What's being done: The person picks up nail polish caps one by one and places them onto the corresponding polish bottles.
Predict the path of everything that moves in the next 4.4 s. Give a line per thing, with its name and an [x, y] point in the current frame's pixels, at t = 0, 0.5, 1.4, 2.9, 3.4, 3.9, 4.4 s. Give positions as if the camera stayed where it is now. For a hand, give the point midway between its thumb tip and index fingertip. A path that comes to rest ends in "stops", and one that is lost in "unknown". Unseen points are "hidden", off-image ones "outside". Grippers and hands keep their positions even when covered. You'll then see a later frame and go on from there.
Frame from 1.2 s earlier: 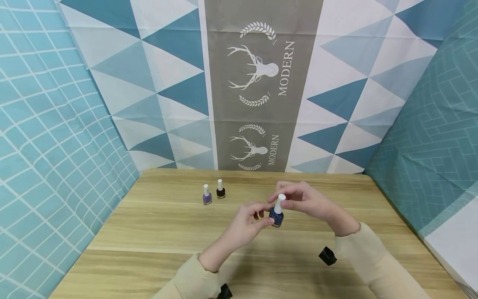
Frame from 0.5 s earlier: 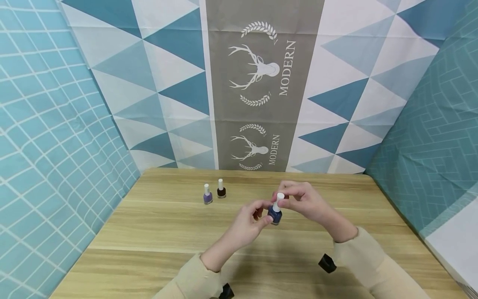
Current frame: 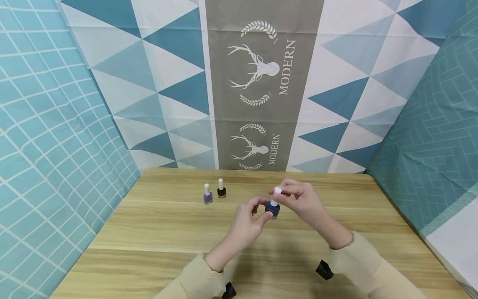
dark blue nail polish bottle with white cap: [273, 206] [273, 202] [272, 202] [239, 192] [228, 194] [224, 199] [224, 201]
left hand: [269, 211] [269, 206] [270, 207] [236, 196] [224, 199] [220, 204] [219, 206]
right hand: [268, 197] [268, 192] [266, 190] [289, 189] [294, 195] [296, 198] [297, 200]

